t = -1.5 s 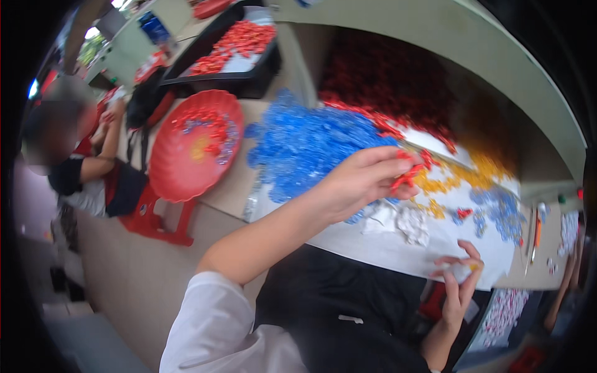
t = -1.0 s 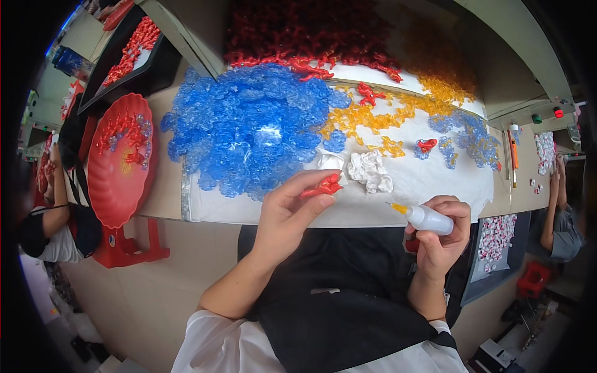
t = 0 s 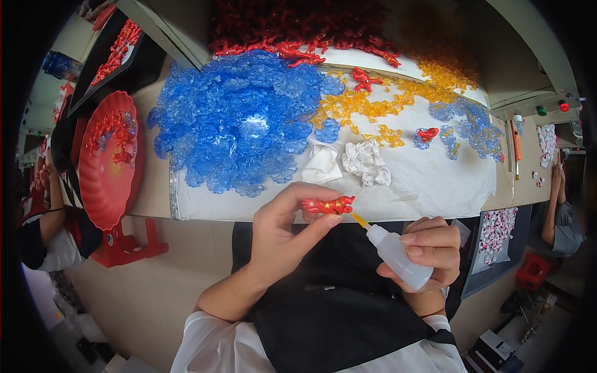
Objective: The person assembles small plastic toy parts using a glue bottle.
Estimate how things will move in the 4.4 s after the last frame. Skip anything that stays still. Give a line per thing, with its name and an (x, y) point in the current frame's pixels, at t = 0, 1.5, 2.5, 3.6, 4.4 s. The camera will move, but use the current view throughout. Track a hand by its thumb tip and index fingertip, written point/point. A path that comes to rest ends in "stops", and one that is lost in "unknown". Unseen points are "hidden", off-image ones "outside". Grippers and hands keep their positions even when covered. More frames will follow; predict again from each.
glue bottle with yellow nozzle: (399, 256) (492, 177) (460, 245) (407, 240) (400, 241)
red toy animal figure: (328, 205) (304, 190) (328, 200) (338, 214) (335, 215)
translucent blue toy base with yellow piece: hidden hidden (449, 221) (365, 230) (358, 236)
left hand: (334, 220)/(333, 195) (298, 201)/(299, 176) (321, 204)/(333, 188) (338, 224)/(348, 202) (337, 223)/(347, 209)
right hand: (372, 275)/(409, 252) (485, 170)/(490, 165) (447, 226)/(456, 217) (369, 230)/(367, 217) (368, 236)/(358, 222)

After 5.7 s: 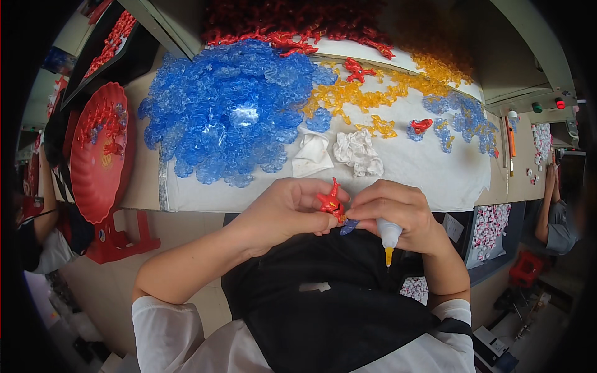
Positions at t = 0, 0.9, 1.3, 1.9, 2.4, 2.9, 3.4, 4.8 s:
glue bottle with yellow nozzle: (389, 233) (394, 229) (405, 234) (415, 224) (423, 233) (446, 233) (441, 230) (463, 222)
red toy animal figure: (331, 202) (338, 198) (351, 199) (71, 166) (92, 132) (87, 142) (83, 146) hidden
translucent blue toy base with yellow piece: (349, 227) (354, 222) (365, 226) (82, 163) (91, 152) (98, 144) (94, 146) hidden
red toy animal figure: (356, 71) (356, 71) (356, 71) (356, 71) (356, 71) (356, 71) (356, 71) (335, 47)
left hand: (333, 224)/(347, 201) (344, 220)/(352, 198) (348, 224)/(361, 206) (80, 166)/(76, 153) (90, 147)/(80, 133) (92, 147)/(85, 144) (89, 150)/(77, 148) (342, 58)/(341, 44)
right hand: (360, 226)/(355, 213) (362, 223)/(360, 210) (369, 224)/(370, 213) (384, 213)/(393, 194) (389, 220)/(398, 206) (423, 222)/(431, 208) (413, 219)/(422, 204) (463, 243)/(469, 184)

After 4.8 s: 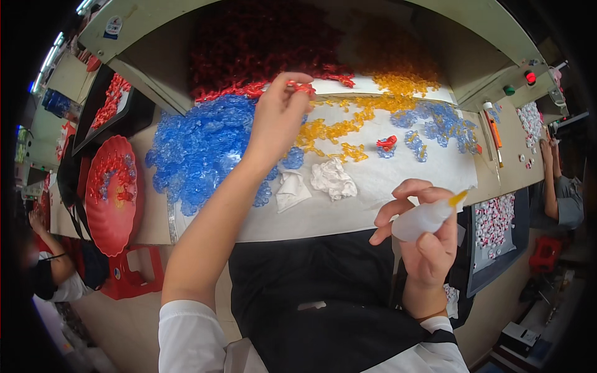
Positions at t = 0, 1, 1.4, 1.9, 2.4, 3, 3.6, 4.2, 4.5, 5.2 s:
glue bottle with yellow nozzle: (423, 220) (372, 254) (368, 255) (378, 253) (382, 251) (476, 161) (436, 223) (397, 238) (388, 235) (383, 239)
red toy animal figure: (300, 89) (305, 183) (307, 216) (306, 215) (303, 212) (279, 204) (293, 208) (322, 226) stops
translucent blue toy base with yellow piece: hidden hidden hidden hidden hidden hidden (426, 197) (368, 235) (354, 235) (346, 237)
right hand: (426, 239)/(424, 185) (347, 277)/(378, 246) (344, 275)/(374, 248) (353, 276)/(384, 247) (356, 265)/(388, 241) (472, 159)/(476, 149) (434, 212)/(432, 197) (370, 236)/(369, 218) (353, 240)/(354, 222) (349, 240)/(347, 225)

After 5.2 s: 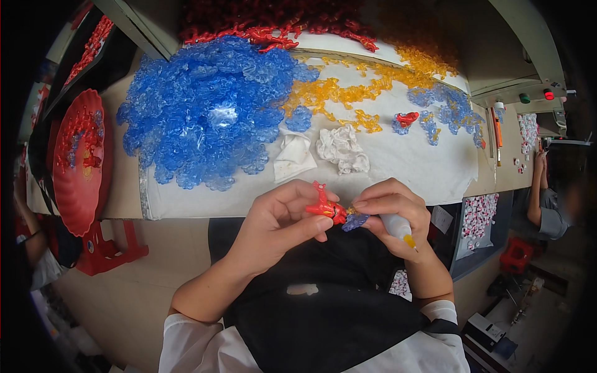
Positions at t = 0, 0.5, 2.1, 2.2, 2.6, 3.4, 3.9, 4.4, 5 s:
glue bottle with yellow nozzle: (397, 227) (396, 239) (391, 239) (392, 239) (394, 240) (393, 239) (388, 235) (384, 219) (392, 219)
red toy animal figure: (327, 208) (328, 210) (332, 199) (332, 199) (334, 198) (334, 197) (340, 190) (47, 188) (91, 172)
translucent blue toy base with yellow piece: (354, 221) (352, 231) (347, 228) (348, 227) (350, 228) (349, 226) (346, 222) (66, 167) hidden
left hand: (325, 220)/(331, 202) (326, 220)/(331, 205) (336, 221)/(340, 199) (336, 222)/(341, 199) (337, 221)/(343, 199) (338, 219)/(342, 199) (332, 222)/(341, 197) (68, 182)/(60, 167) (97, 188)/(96, 169)
right hand: (356, 223)/(359, 207) (358, 230)/(354, 217) (358, 227)/(352, 214) (358, 226)/(353, 213) (359, 227)/(355, 214) (359, 225)/(354, 212) (352, 221)/(351, 210) (356, 200)/(353, 189) (369, 203)/(367, 193)

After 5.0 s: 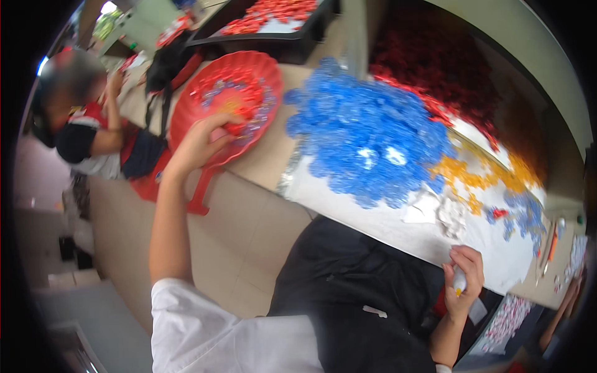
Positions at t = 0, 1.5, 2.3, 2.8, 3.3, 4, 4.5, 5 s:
glue bottle with yellow nozzle: (459, 279) (480, 265) (483, 300) (466, 304) (474, 307) (481, 300) (513, 258) (499, 279)
red toy animal figure: hidden (439, 226) (430, 242) (431, 243) (432, 245) (423, 235) (407, 214) (427, 235)
translucent blue toy base with yellow piece: (508, 231) (508, 231) (508, 231) (508, 231) (508, 231) (508, 231) (508, 231) (495, 258)
left hand: (224, 143)/(233, 127) (440, 211)/(445, 218) (428, 255)/(434, 236) unknown
right hand: (448, 261)/(451, 253) (468, 272)/(485, 246) (464, 315)/(494, 293) (436, 316)/(475, 299) (441, 317)/(482, 306) (462, 302)/(495, 296) (509, 247)/(515, 241) (489, 266)/(501, 254)

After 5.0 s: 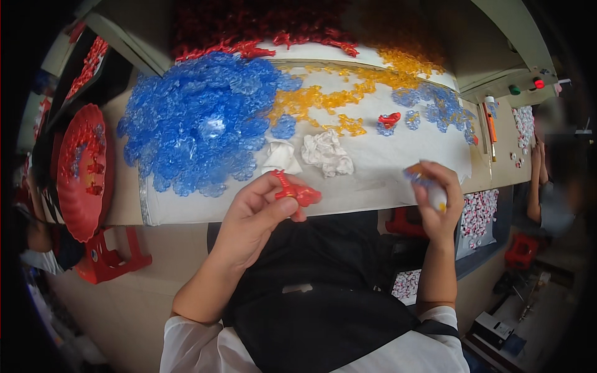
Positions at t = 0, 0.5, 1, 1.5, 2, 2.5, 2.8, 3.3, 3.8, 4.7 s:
glue bottle with yellow nozzle: (436, 196) (402, 221) (404, 213) (409, 223) (375, 193) (329, 232) (346, 236) (384, 240) (385, 241) (381, 244)
red toy animal figure: (298, 192) (316, 211) (316, 207) (305, 211) (287, 189) (229, 188) (270, 187) (305, 212) (310, 214) (313, 214)
translucent blue toy base with yellow piece: (414, 176) (354, 229) (359, 224) (374, 222) (297, 172) (304, 195) (322, 214) (343, 235) (332, 237) (330, 238)
left hand: (292, 201)/(300, 184) (311, 222)/(326, 203) (313, 219)/(327, 200) (302, 224)/(315, 202) (281, 198)/(294, 180) (219, 196)/(231, 175) (264, 197)/(274, 174) (299, 223)/(313, 202) (308, 228)/(316, 203) (312, 227)/(323, 209)
right hand: (414, 185)/(422, 167) (361, 235)/(362, 221) (373, 231)/(373, 210) (370, 228)/(383, 214) (348, 187)/(349, 179) (323, 217)/(313, 202) (335, 226)/(327, 207) (347, 235)/(346, 222) (341, 236)/(343, 225) (344, 238)/(338, 225)

